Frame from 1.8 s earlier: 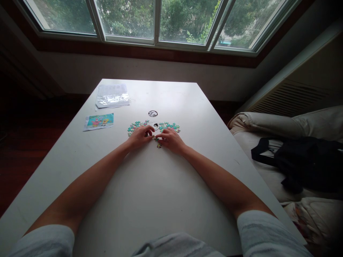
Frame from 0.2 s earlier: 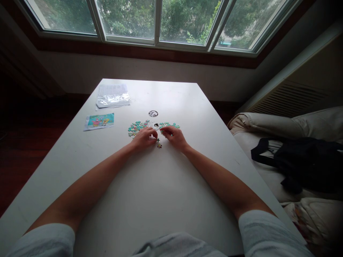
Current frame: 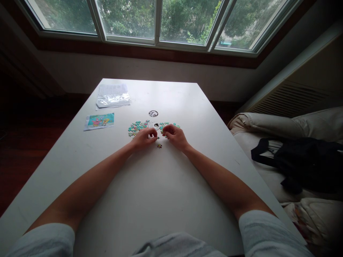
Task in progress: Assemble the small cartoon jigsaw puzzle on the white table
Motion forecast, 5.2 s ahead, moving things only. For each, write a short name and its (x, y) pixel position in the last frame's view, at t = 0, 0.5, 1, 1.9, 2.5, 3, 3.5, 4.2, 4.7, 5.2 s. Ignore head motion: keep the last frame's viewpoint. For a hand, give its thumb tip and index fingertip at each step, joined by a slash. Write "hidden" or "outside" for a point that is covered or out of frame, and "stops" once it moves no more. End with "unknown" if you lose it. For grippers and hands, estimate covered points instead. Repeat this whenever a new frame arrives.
green and yellow puzzle piece: (163, 134) (161, 135) (159, 139) (159, 140) (158, 139) (158, 139) (159, 139) (158, 140) (158, 139) (160, 138)
right hand: (164, 133)/(163, 131) (163, 134)/(160, 132) (162, 137)/(160, 138) (160, 137)/(160, 139) (158, 140)/(158, 138) (158, 140)/(159, 138) (159, 140)/(159, 138) (158, 140)/(158, 138) (158, 140)/(158, 138) (161, 139)/(162, 140)

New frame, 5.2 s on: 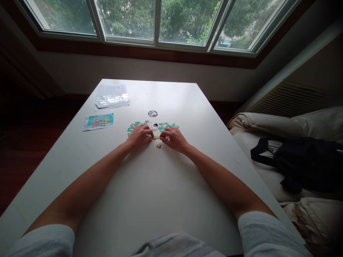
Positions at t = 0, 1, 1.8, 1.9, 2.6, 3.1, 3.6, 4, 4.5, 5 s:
right hand: (160, 139)/(161, 140) (159, 148)/(157, 146) (157, 142)/(157, 142) (157, 142)/(157, 142) (157, 142)/(158, 143) (157, 142)/(158, 143) (157, 142)/(158, 144) (158, 142)/(157, 144) (178, 127)/(176, 128) (170, 134)/(166, 134)

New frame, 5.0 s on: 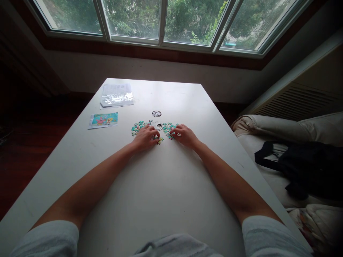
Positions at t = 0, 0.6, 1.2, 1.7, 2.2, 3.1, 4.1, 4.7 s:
left hand: (159, 140)/(159, 138) (155, 136)/(158, 137) (153, 136)/(157, 137) (156, 138)/(159, 139) (156, 137)/(159, 138) (154, 136)/(158, 137) (154, 139)/(157, 138) (155, 141)/(157, 138)
right hand: (174, 135)/(171, 134) (175, 135)/(173, 136) (174, 137)/(174, 137) (172, 135)/(171, 133) (171, 135)/(167, 133) (168, 138)/(168, 137) (168, 137)/(168, 134) (170, 135)/(168, 133)

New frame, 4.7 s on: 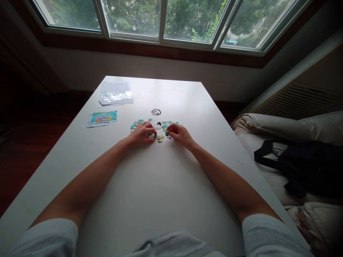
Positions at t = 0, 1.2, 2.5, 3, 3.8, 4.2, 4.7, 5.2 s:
teal puzzle piece: (168, 133) (167, 134) (166, 135) (162, 137) stops
right hand: (169, 134)/(167, 132) (168, 134)/(167, 132) (168, 135)/(166, 132) (163, 139)/(161, 137) (163, 139)/(161, 137) (161, 141)/(161, 137) stops

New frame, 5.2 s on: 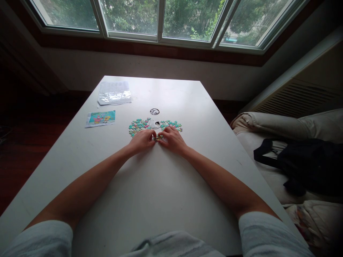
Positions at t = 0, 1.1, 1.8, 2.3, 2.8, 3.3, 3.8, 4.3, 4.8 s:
right hand: (159, 141)/(158, 137) (159, 141)/(158, 137) (159, 141)/(158, 137) (162, 136)/(159, 135) (162, 137)/(160, 135) (163, 136)/(160, 135) (164, 135)/(161, 134) (171, 128)/(167, 128) (180, 124)/(176, 124)

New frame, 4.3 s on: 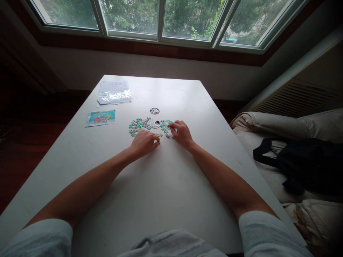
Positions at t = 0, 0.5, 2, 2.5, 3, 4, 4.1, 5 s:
left hand: (157, 143)/(159, 144) (156, 145)/(158, 144) (149, 129)/(146, 118) (150, 131)/(150, 118) (145, 127)/(147, 119) (145, 126)/(146, 124) (144, 126)/(146, 124) (148, 128)/(148, 128)
right hand: (171, 128)/(167, 128) (181, 123)/(176, 123) (161, 134)/(160, 122) (162, 133)/(160, 123) (165, 131)/(163, 122) (168, 127)/(166, 121) stops

